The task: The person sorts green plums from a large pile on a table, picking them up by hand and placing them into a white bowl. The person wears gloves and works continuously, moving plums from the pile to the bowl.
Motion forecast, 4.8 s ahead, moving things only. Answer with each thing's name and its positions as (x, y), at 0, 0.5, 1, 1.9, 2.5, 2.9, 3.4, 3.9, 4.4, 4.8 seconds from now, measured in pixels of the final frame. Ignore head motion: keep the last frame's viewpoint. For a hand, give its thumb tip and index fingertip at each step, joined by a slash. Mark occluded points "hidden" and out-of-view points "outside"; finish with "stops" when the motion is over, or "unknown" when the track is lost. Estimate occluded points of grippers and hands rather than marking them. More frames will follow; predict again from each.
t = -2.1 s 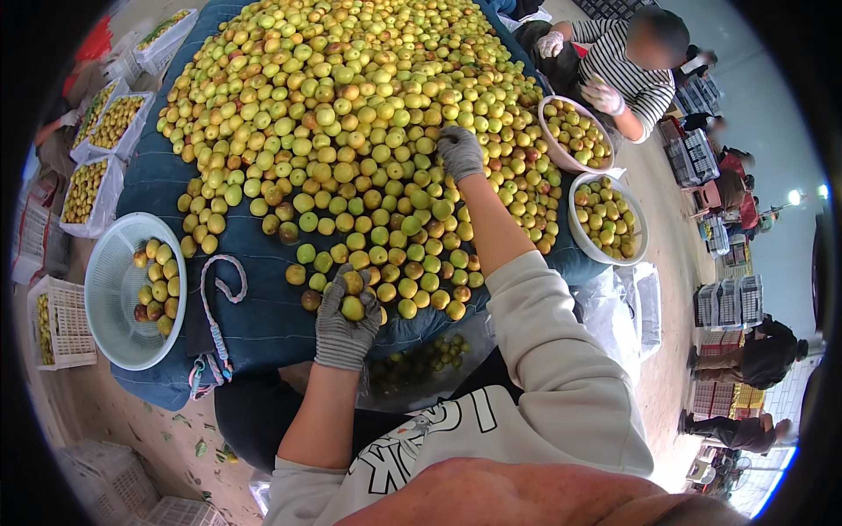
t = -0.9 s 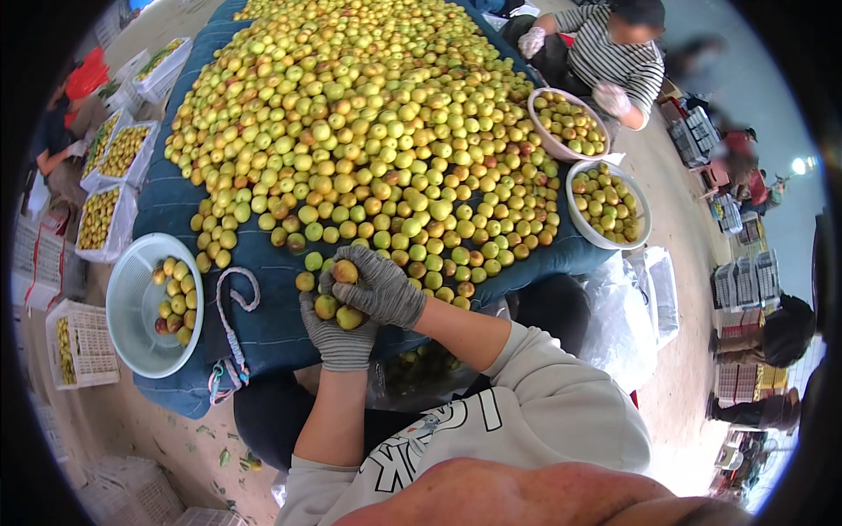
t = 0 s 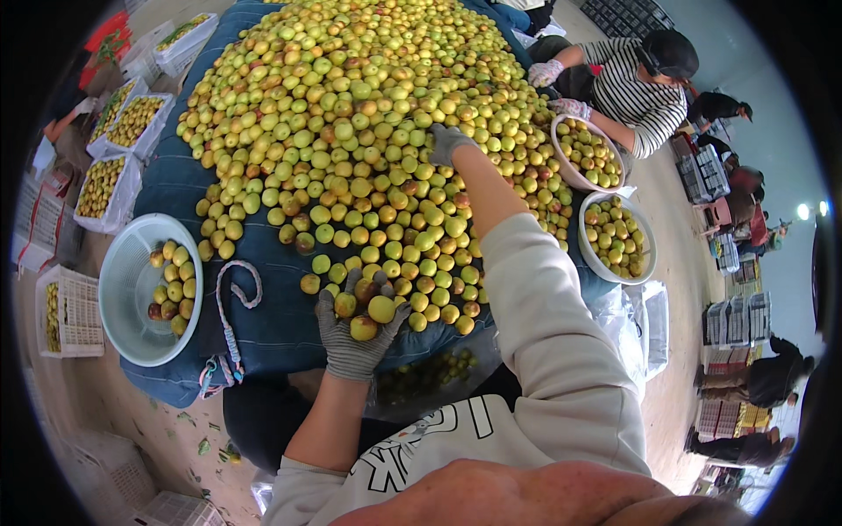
handful of yellow-green plums: (363, 310) (350, 302) (202, 280) hidden hidden hidden hidden hidden hidden hidden
left hand: (320, 292)/(355, 270) (302, 290)/(340, 258) (165, 308)/(183, 258) (356, 266)/(352, 250) (394, 292)/(371, 260) (235, 246)/(215, 231) (206, 267)/(179, 262) (228, 278)/(196, 265) (359, 318)/(338, 272) (406, 327)/(396, 285)
right hand: (435, 158)/(436, 130) (357, 264)/(352, 237) (466, 253)/(450, 244) (414, 223)/(418, 190) (432, 242)/(438, 211) (427, 277)/(428, 244) (431, 272)/(431, 246) (423, 270)/(427, 248) (452, 259)/(458, 235) (464, 261)/(483, 231)

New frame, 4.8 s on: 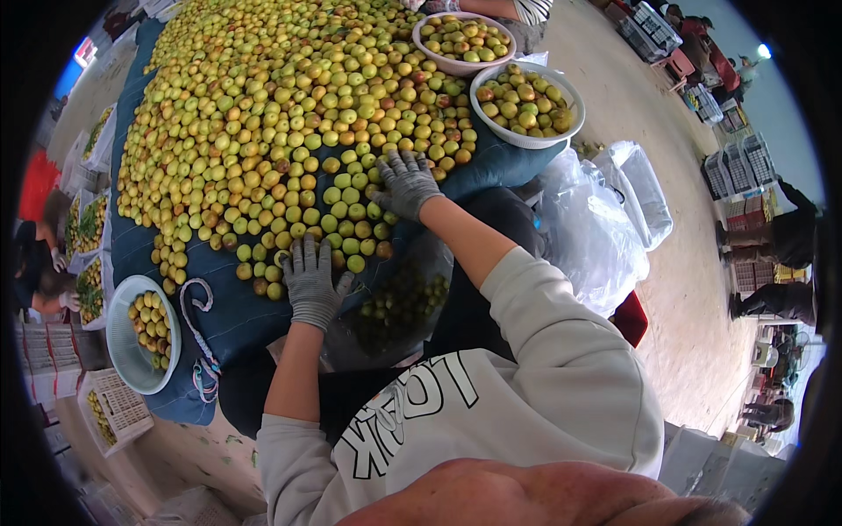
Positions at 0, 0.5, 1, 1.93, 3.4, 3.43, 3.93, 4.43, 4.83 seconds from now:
left hand: (345, 274)/(320, 240) (332, 269)/(310, 232) (306, 269)/(289, 238) (308, 271)/(290, 240) (331, 266)/(315, 242) (330, 267)/(314, 243) (322, 265)/(309, 242) (308, 270)/(295, 246) (302, 268)/(289, 243)
right hand: (372, 192)/(383, 157) (357, 191)/(366, 156) (341, 184)/(344, 156) (328, 179)/(334, 160) (369, 218)/(374, 199) (368, 217)/(374, 199) (362, 219)/(366, 204) (535, 244)/(553, 229) (539, 261)/(545, 240)

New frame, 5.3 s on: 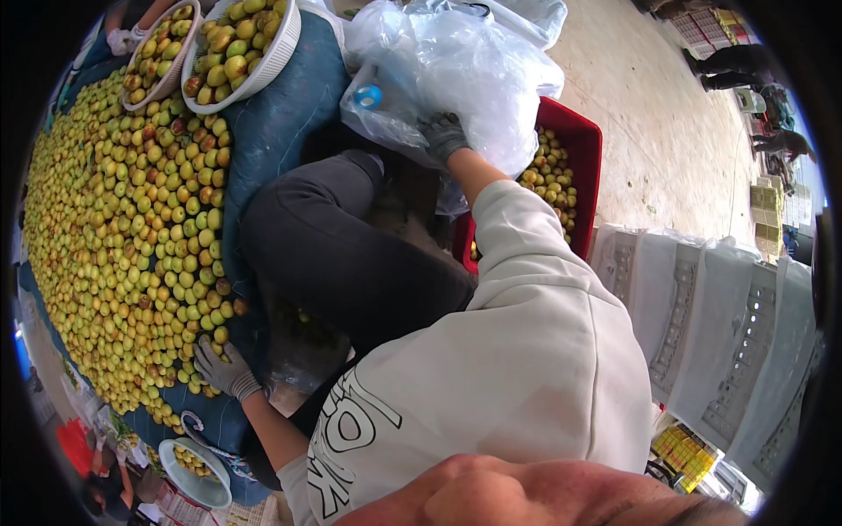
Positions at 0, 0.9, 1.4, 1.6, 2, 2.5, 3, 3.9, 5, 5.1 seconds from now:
crumpled clear plastic bag: (454, 85) (457, 71) (337, 88) stops
left hand: (224, 342)/(201, 336) (230, 337)/(206, 329) (227, 345)/(196, 344) (234, 342)/(195, 336) (230, 343)/(197, 338) (216, 353)/(198, 347) (192, 381)/(190, 358) (203, 377)/(202, 367) (194, 379)/(193, 362) (193, 379)/(190, 361)
right hand: (427, 148)/(418, 123) (426, 142)/(424, 115) (203, 185)/(194, 168) (137, 199)/(139, 172) (151, 208)/(148, 188) (130, 201)/(125, 184) (134, 268)/(125, 263) (136, 282)/(131, 266) (109, 267)/(112, 256) (105, 258)/(111, 253)

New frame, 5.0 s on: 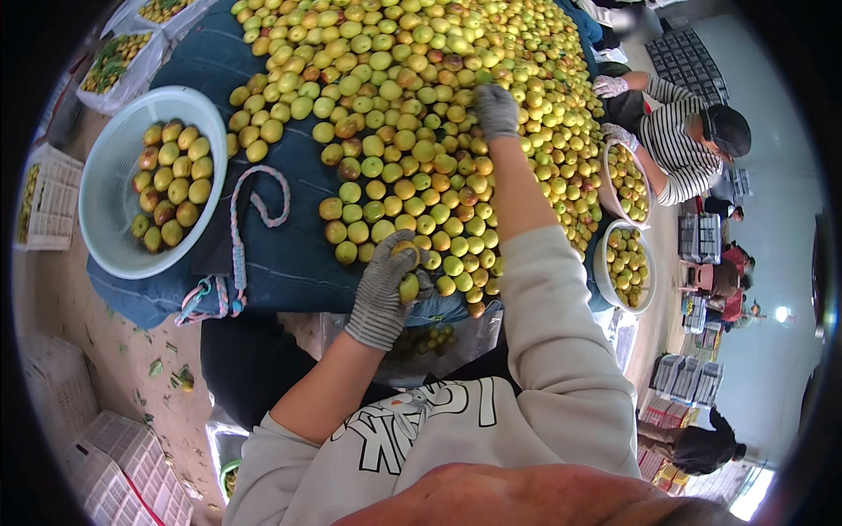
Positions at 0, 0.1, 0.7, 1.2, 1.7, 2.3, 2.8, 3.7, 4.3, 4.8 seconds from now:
handful of yellow-green plums: (408, 274) (416, 276) (458, 290) (453, 436) (412, 333) (387, 293) (378, 274) (381, 281) (386, 259) (414, 276)
red-blushed plum: hidden hidden hidden hidden hidden hidden hidden hidden (392, 216) (471, 259)
left hand: (407, 251)/(410, 236) (423, 260)/(421, 239) (470, 280)/(471, 256) (467, 458)/(505, 429) (405, 298)/(432, 292) (367, 255)/(390, 259) (367, 239)/(378, 246) (363, 248)/(378, 251) (355, 228)/(380, 218) (398, 243)/(423, 241)
right hand: (481, 87)/(482, 89) (498, 91)/(492, 94) (524, 121)/(524, 120) (220, 374)/(189, 325) (423, 174)/(438, 140) (365, 51)/(388, 35) (325, 144)/(333, 111) (409, 71)/(419, 60) (395, 228)/(382, 183) (486, 236)/(467, 213)

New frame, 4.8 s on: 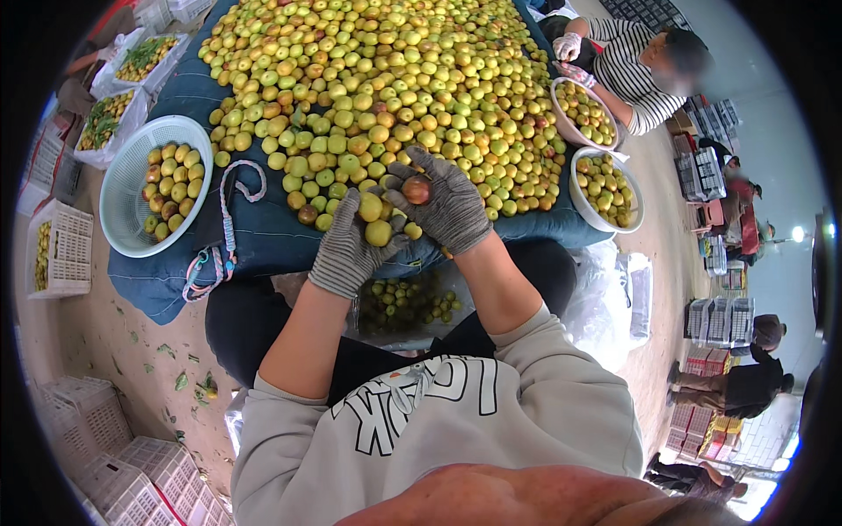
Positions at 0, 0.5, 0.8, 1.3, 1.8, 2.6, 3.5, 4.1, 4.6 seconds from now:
handful of yellow-green plums: (375, 220) (359, 221) (341, 211) (277, 193) hidden hidden hidden hidden hidden
red-blushed plum: (416, 189) (399, 212) (386, 212) hidden hidden hidden hidden hidden hidden
left hand: (351, 190)/(379, 191) (341, 196)/(361, 196) (307, 191)/(339, 185) (237, 189)/(268, 170) (259, 151)/(265, 143) (232, 187)/(252, 165) (254, 182)/(268, 165) (214, 185)/(241, 169) (213, 172)/(245, 158)
right hand: (419, 163)/(405, 154) (383, 234)/(393, 178) (376, 234)/(378, 182) (388, 207)/(382, 189) (311, 178)/(310, 149) (312, 82)/(316, 61) (340, 112)/(330, 92) (287, 129)/(292, 111) (288, 146)/(288, 120)

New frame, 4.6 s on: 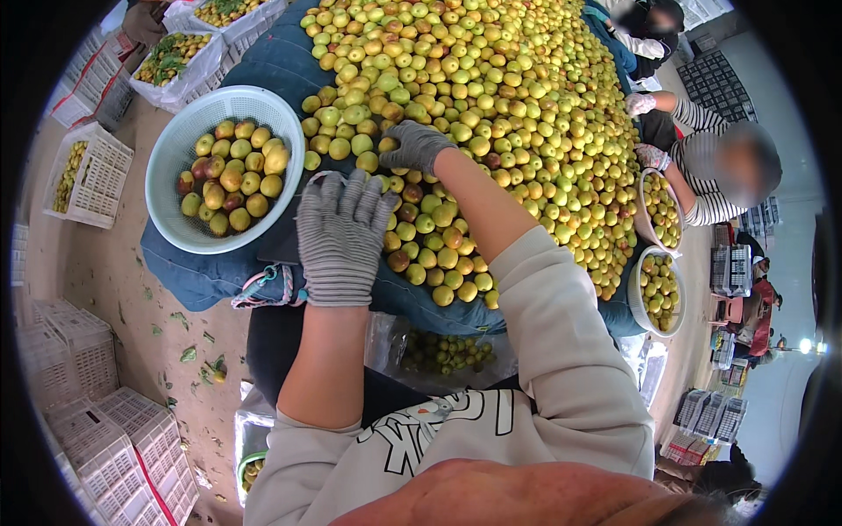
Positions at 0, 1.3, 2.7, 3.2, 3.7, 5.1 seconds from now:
pair of yellow-red plums: hidden (279, 229) (258, 189) hidden hidden hidden
yellow-green plum: hidden hidden hidden (365, 169) (312, 214) hidden
left hand: (307, 184)/(342, 172) (243, 213)/(269, 188) (203, 203)/(237, 160) (313, 183)/(334, 175) (291, 188)/(305, 181) (284, 187)/(305, 171)
right hand: (381, 164)/(385, 132) (360, 365)/(346, 343) (408, 102)/(419, 83) (363, 150)/(358, 133) (369, 147)/(381, 124) (346, 140)/(351, 120)

